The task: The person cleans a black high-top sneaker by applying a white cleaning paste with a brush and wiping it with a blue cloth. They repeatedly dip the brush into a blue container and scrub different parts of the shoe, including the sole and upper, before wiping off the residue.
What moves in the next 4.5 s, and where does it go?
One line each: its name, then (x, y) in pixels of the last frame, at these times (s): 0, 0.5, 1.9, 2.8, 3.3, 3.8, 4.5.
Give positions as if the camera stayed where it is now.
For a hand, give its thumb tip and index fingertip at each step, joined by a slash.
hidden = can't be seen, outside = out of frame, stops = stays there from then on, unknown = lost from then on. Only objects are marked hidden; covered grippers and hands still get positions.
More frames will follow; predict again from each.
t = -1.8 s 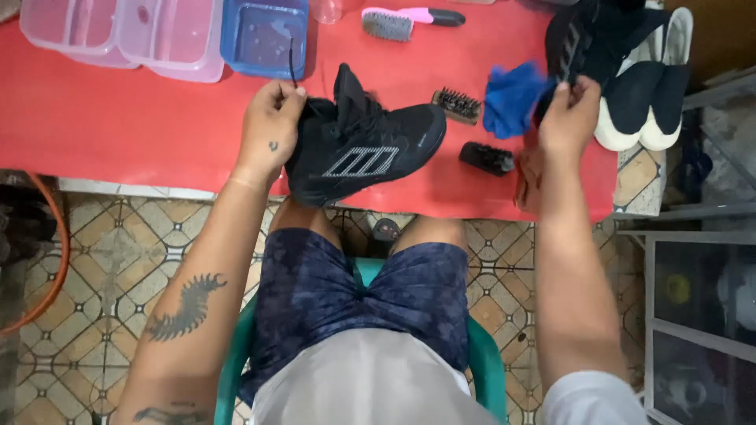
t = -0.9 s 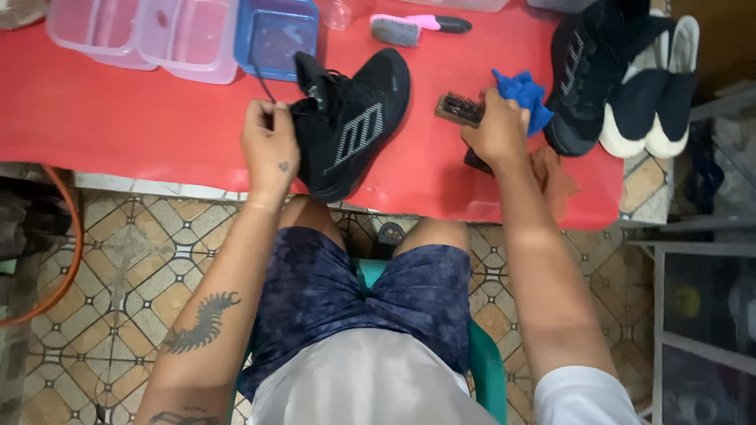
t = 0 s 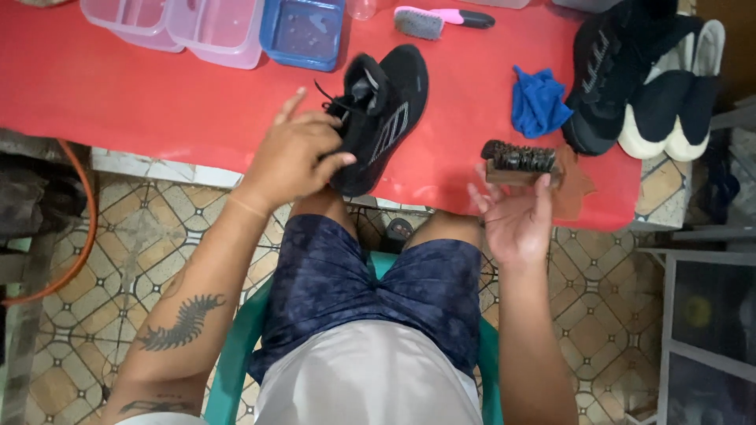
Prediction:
black high-top sneaker: (378, 120) (398, 179) (380, 172) (393, 184) (393, 180) (406, 154) (423, 156)
wooden shoe brush: (521, 166) (545, 185) (437, 169) (443, 177) (411, 242) (506, 159) (509, 191)
left hand: (353, 155)/(337, 155) (393, 147)/(379, 165) (394, 123)/(388, 142) (429, 139)/(376, 156) (431, 135)/(376, 156) (395, 106)/(366, 145) (384, 196)/(409, 176)
right hand: (544, 170)/(516, 164) (606, 194)/(548, 155) (404, 201)/(434, 148) (420, 235)/(431, 176) (419, 273)/(411, 224) (489, 172)/(534, 142) (437, 210)/(498, 187)

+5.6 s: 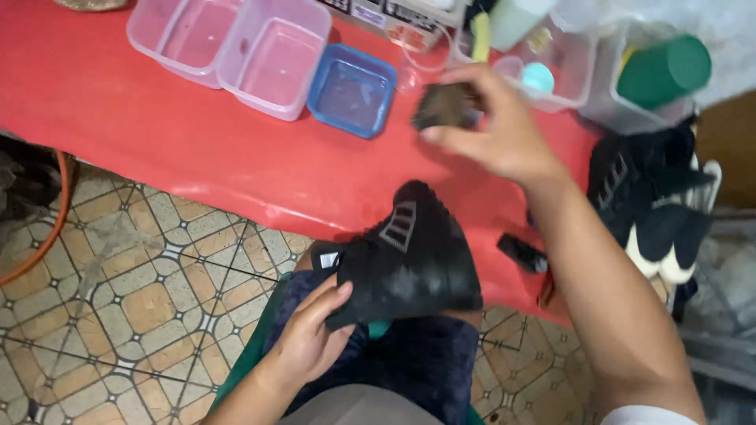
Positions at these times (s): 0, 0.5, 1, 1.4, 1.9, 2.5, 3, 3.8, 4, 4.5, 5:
black high-top sneaker: (408, 262) (396, 259) (395, 248) (397, 241) (447, 260) (474, 281) (471, 281) (471, 275) (471, 279) (474, 284) (460, 277)
wooden shoe brush: (446, 107) (350, 90) (364, 29) (393, 39) (569, 289) (491, 353) (544, 342) (449, 360) (530, 342) (446, 368) (499, 338)
left hand: (350, 284)/(376, 260) (334, 286)/(362, 271) (336, 310)/(360, 263) (357, 294)/(365, 254) (422, 321)/(429, 282) (441, 341)/(452, 317) (434, 340)/(453, 301) (419, 328)/(452, 294) (409, 325)/(451, 299) (397, 328)/(443, 334) (387, 324)/(432, 331)
right hand: (431, 134)/(443, 83) (343, 113)/(343, 75) (347, 54)/(357, 22) (377, 68)/(391, 28) (509, 315)/(585, 270) (453, 361)/(509, 345) (471, 349)/(539, 341) (413, 379)/(432, 370) (454, 354)/(532, 340) (413, 381)/(453, 366) (456, 358)/(505, 323)

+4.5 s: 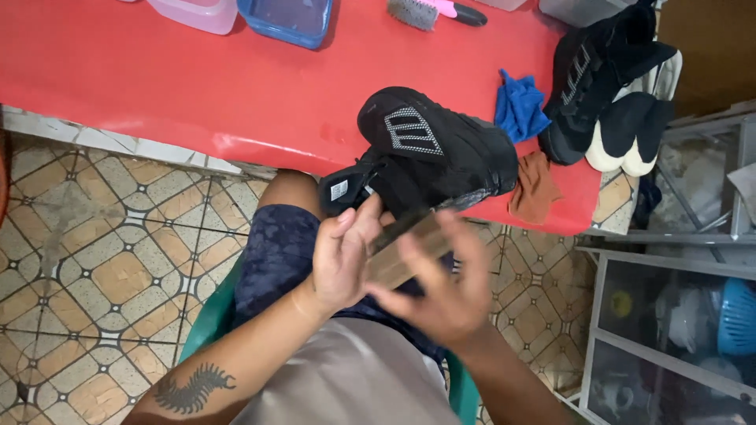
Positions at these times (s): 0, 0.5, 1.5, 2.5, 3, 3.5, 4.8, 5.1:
black high-top sneaker: (428, 156) (414, 155) (390, 153) (411, 166) (406, 168) (433, 158) (435, 160) (432, 151)
wooden shoe brush: (408, 248) (459, 209) (414, 205) (485, 193) (468, 190) (428, 238) (498, 192) (448, 217)
left hand: (352, 212)/(402, 216) (344, 214)/(392, 217) (351, 224)/(370, 243) (348, 221)/(391, 233) (340, 219)/(408, 189) (337, 206)/(403, 173) (343, 210)/(403, 171) (344, 215)/(406, 176)
right hand: (378, 269)/(413, 240) (419, 241)/(462, 189) (410, 244)/(400, 175) (446, 232)/(477, 175) (427, 240)/(450, 178) (394, 261)/(439, 224) (441, 217)/(523, 172) (414, 232)/(471, 177)

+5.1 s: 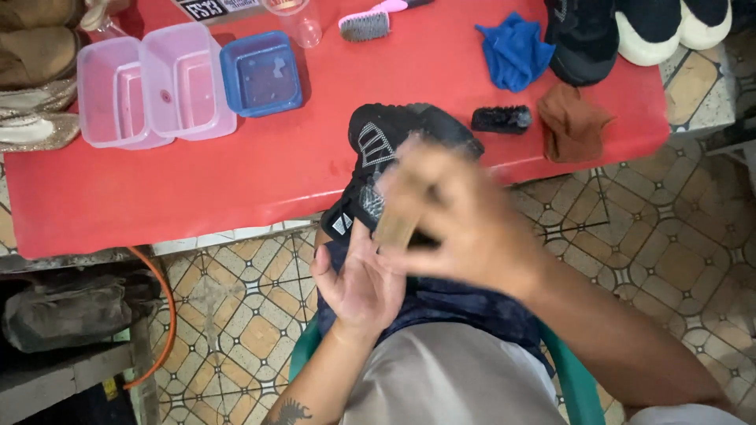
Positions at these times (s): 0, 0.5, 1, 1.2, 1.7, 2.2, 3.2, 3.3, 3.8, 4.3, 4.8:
black high-top sneaker: (384, 153) (382, 158) (387, 166) (385, 157) (381, 160) (371, 162) (365, 169) (361, 168) (359, 166) (362, 170) (363, 170)
wooden shoe brush: (402, 213) (428, 162) (422, 207) (390, 229) (414, 195) (429, 175) (395, 234) (403, 211) (394, 222) (399, 229) (394, 239)
left hand: (322, 243)/(377, 183) (313, 243)/(369, 186) (295, 244)/(358, 187) (295, 245)/(361, 183) (294, 244)/(360, 184) (272, 239)/(340, 181) (249, 248)/(330, 199) stops
right hand: (384, 235)/(395, 171) (382, 222)/(403, 162) (399, 241)/(435, 194) (386, 238)/(373, 204) (401, 224)/(410, 180) (392, 224)/(431, 164) (440, 219)/(432, 165) (430, 208)/(419, 171) (389, 261)/(388, 230) (400, 209)/(443, 156) (391, 262)/(390, 219)

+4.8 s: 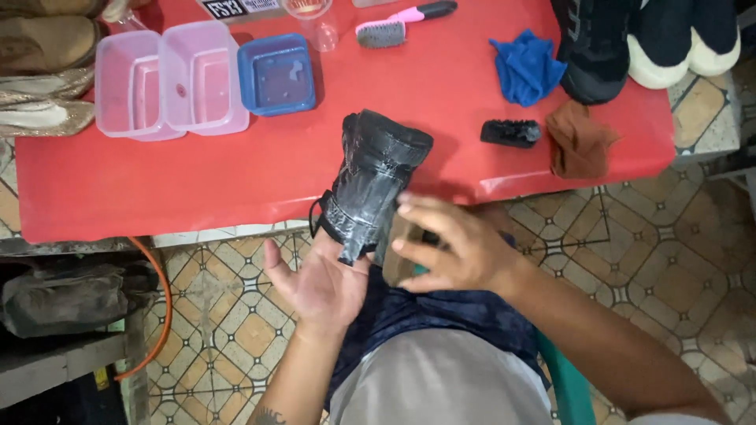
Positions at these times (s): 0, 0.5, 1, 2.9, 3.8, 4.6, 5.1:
wooden shoe brush: (400, 246) (402, 223) (426, 190) (407, 232) (441, 191) (448, 130) (448, 130)
blue cloth: (527, 68) (527, 68) (527, 68) (527, 68) (527, 68) (527, 68) (516, 51)
left hand: (257, 249)/(338, 200) (255, 246)/(338, 201) (256, 247)/(341, 202) (301, 242)/(371, 190) (247, 247)/(331, 196) (247, 238)/(335, 183) (276, 235)/(355, 184)
right hand: (396, 269)/(398, 226) (396, 259)/(400, 222) (468, 231)/(451, 186) (398, 258)/(419, 216) (436, 202)/(458, 166) (499, 107)/(501, 96) (530, 61)/(527, 65)

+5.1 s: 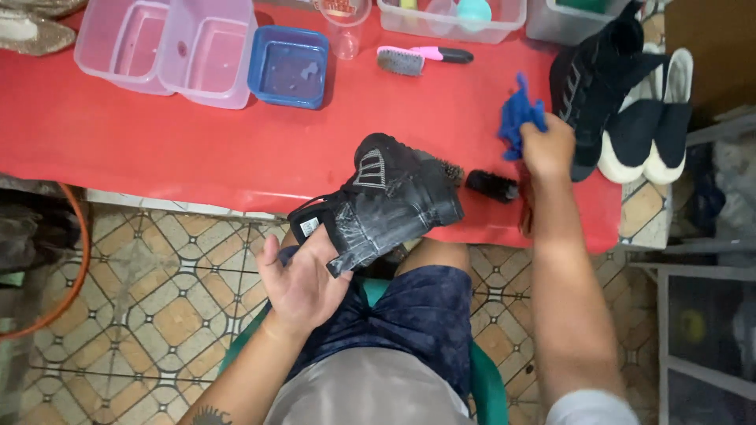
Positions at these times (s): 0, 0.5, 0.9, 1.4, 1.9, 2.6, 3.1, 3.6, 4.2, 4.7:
black high-top sneaker: (390, 203) (360, 203) (355, 208) (373, 201) (372, 205) (375, 191) (384, 197) (391, 203) (382, 202) (366, 203)
blue cloth: (521, 118) (391, 211) (384, 214) (414, 239) (493, 227) (414, 216) (376, 246) (373, 261) (427, 252) (414, 234)
left hand: (273, 233)/(363, 202) (295, 243)/(376, 214) (272, 226)/(361, 203) (262, 225)/(352, 203) (243, 219)/(340, 194) (278, 225)/(369, 213) (259, 225)/(353, 222) (266, 214)/(359, 212) (259, 217)/(364, 204) (252, 216)/(356, 213)
right hand: (529, 129)/(525, 132) (394, 247)/(400, 181) (390, 239)/(381, 201) (421, 266)/(406, 244) (510, 249)/(492, 250) (370, 229)/(375, 212) (355, 287)/(350, 262) (364, 293)/(347, 277) (449, 287)/(429, 263) (413, 267)/(405, 241)

